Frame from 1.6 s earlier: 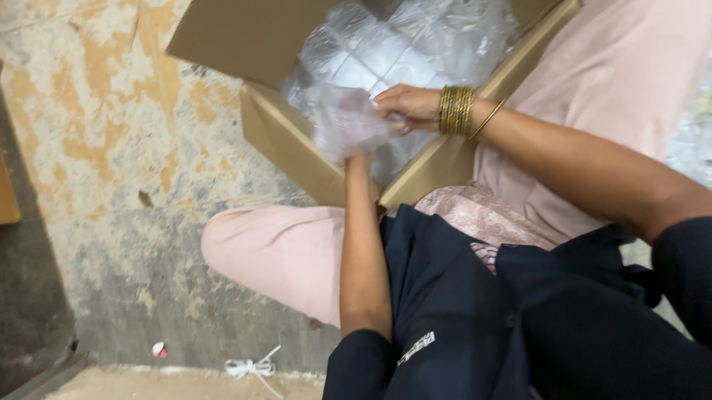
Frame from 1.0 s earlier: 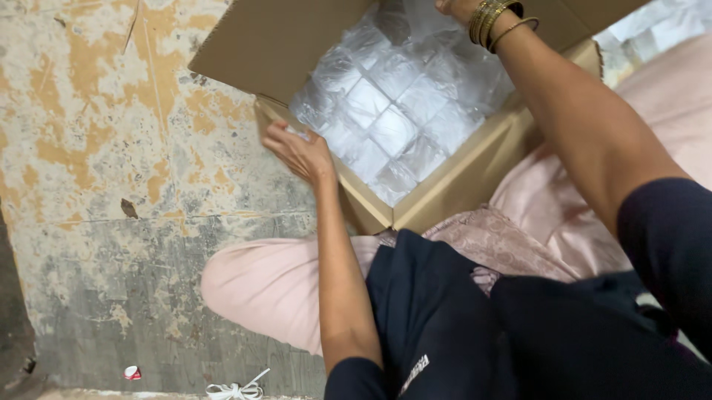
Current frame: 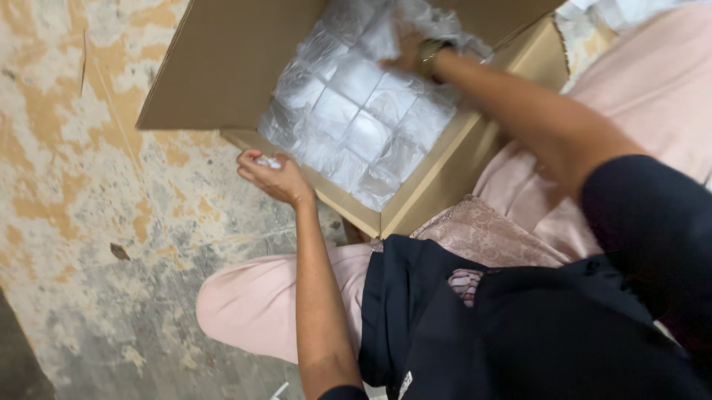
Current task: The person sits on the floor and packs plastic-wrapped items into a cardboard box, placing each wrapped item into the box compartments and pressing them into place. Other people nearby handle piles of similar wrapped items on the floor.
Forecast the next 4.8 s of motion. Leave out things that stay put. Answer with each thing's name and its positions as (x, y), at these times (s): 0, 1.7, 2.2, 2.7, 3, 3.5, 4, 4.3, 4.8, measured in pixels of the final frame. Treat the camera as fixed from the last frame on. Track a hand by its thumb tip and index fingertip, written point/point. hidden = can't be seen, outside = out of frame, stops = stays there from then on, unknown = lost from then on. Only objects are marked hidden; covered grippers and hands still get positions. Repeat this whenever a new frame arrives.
open cardboard box: (356, 106) (229, 50) (249, 36) (237, 42) (248, 33) (285, 48) (331, 73) stops
clear plastic bag: hidden (623, 105) (623, 105) (612, 88) (606, 77) (562, 139) outside hidden hidden
left hand: (278, 160)/(258, 156) (166, 172)/(145, 174) (342, 173)/(335, 177) (350, 180)/(351, 185) (334, 151)/(341, 151) (369, 162)/(361, 150) (398, 131)/(387, 95) (509, 190)/(472, 97) (453, 127)/(434, 85)
right hand: (361, 63)/outside (526, 117)/(543, 95) (475, 91)/(481, 63) (467, 51)/(466, 30) (495, 93)/(496, 66) (485, 152)/(505, 118) (530, 114)/(580, 77) (488, 150)/(535, 99) (539, 122)/(537, 72)

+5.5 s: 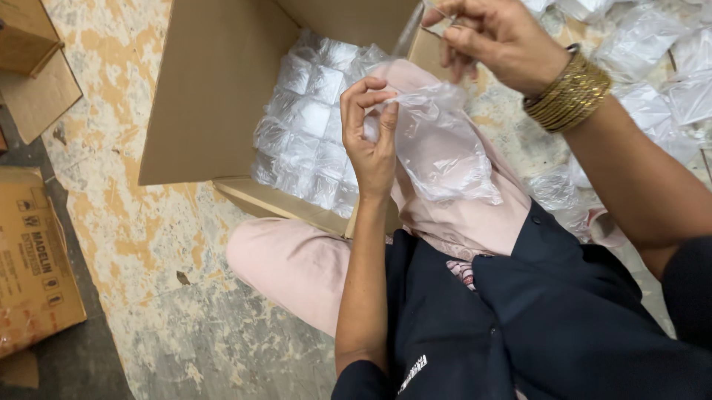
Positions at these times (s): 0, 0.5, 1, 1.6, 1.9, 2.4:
clear plastic bag: hidden (440, 158) (427, 136) hidden hidden hidden
left hand: (398, 104)/(394, 100) (433, 89)/(428, 85) (460, 79)/(464, 66) (392, 114)/(368, 72) (385, 144)/(371, 94) (402, 137)/(372, 85)
right hand: (450, 31)/(428, 25) (457, 132)/(433, 115) (458, 120)/(450, 77) (458, 112)/(444, 58) (433, 114)/(426, 61) (419, 164)/(425, 62)

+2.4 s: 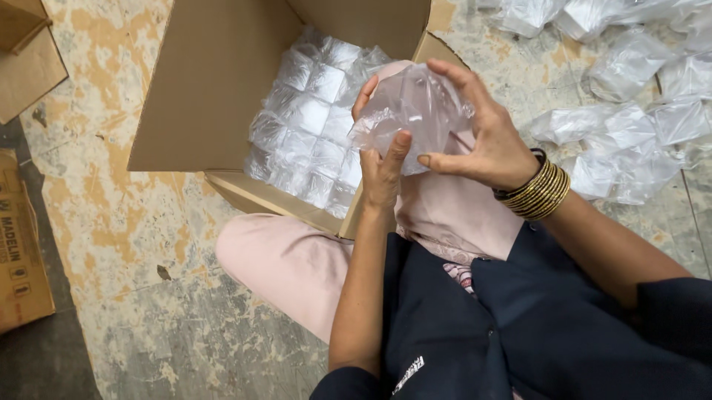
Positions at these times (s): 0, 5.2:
left hand: (407, 136)/(378, 84) (280, 144)/(265, 127)
right hand: (422, 165)/(434, 64) (550, 149)/(586, 97)

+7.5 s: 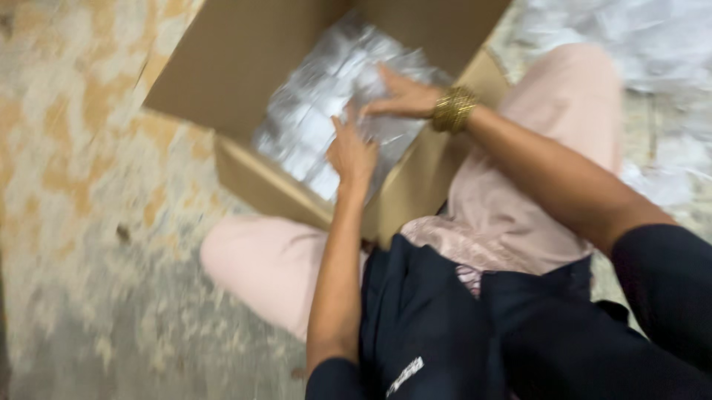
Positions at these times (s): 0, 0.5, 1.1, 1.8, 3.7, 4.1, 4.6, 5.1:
plastic-wrapped clear container: (339, 122) (320, 124) (319, 130) (327, 123) hidden hidden hidden hidden
plastic-wrapped clear container: (384, 89) (417, 64) (413, 93) (438, 64) hidden hidden hidden hidden
plastic-wrapped clear container: hidden hidden hidden hidden hidden (571, 160) (527, 119) (499, 139)
left hand: (373, 138)/(347, 96) (337, 121)/(314, 104) (321, 127)/(295, 113) (348, 114)/(324, 99) (324, 97)/(326, 97) (507, 130)/(508, 109) (548, 128)/(499, 93) (488, 137)/(474, 110)
right hand: (356, 114)/(369, 55) (411, 97)/(415, 32) (403, 126)/(423, 85) (423, 87)/(409, 32) unknown

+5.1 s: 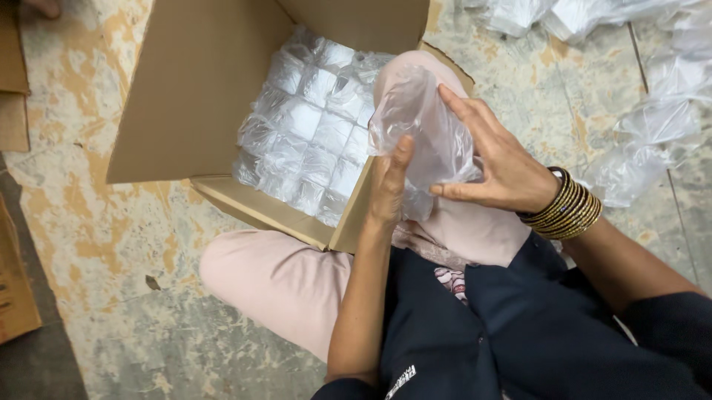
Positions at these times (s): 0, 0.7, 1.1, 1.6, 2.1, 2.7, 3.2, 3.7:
plastic-wrapped clear container: (425, 136) (413, 150) (407, 131) (399, 128) (394, 128) (394, 130) (372, 126) (362, 124)
left hand: (406, 139)/(403, 107) (402, 155)/(396, 115) (419, 145)/(385, 92) (406, 142)/(376, 91) (395, 140)/(370, 95) (383, 136)/(367, 95) (371, 143)/(358, 96) (346, 127)/(330, 90)
right hand: (439, 198)/(445, 90) (434, 190)/(430, 127) (424, 170)/(423, 85) (416, 162)/(403, 83) (409, 164)/(400, 89) (406, 165)/(390, 92) (384, 168)/(374, 89) (375, 139)/(350, 77)

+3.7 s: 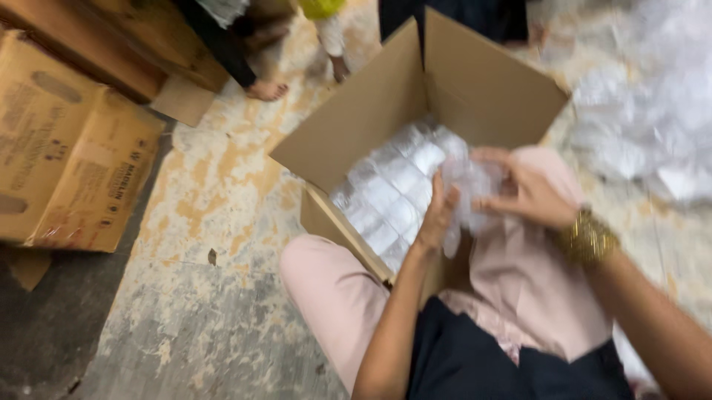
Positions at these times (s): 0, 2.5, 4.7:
open cardboard box: (412, 161) (412, 169) (433, 188)
left hand: (457, 187)/(450, 160) (453, 289)/(446, 275) (407, 190)/(383, 181)
right hand: (479, 204)/(477, 153) (646, 284)/(681, 266) unknown

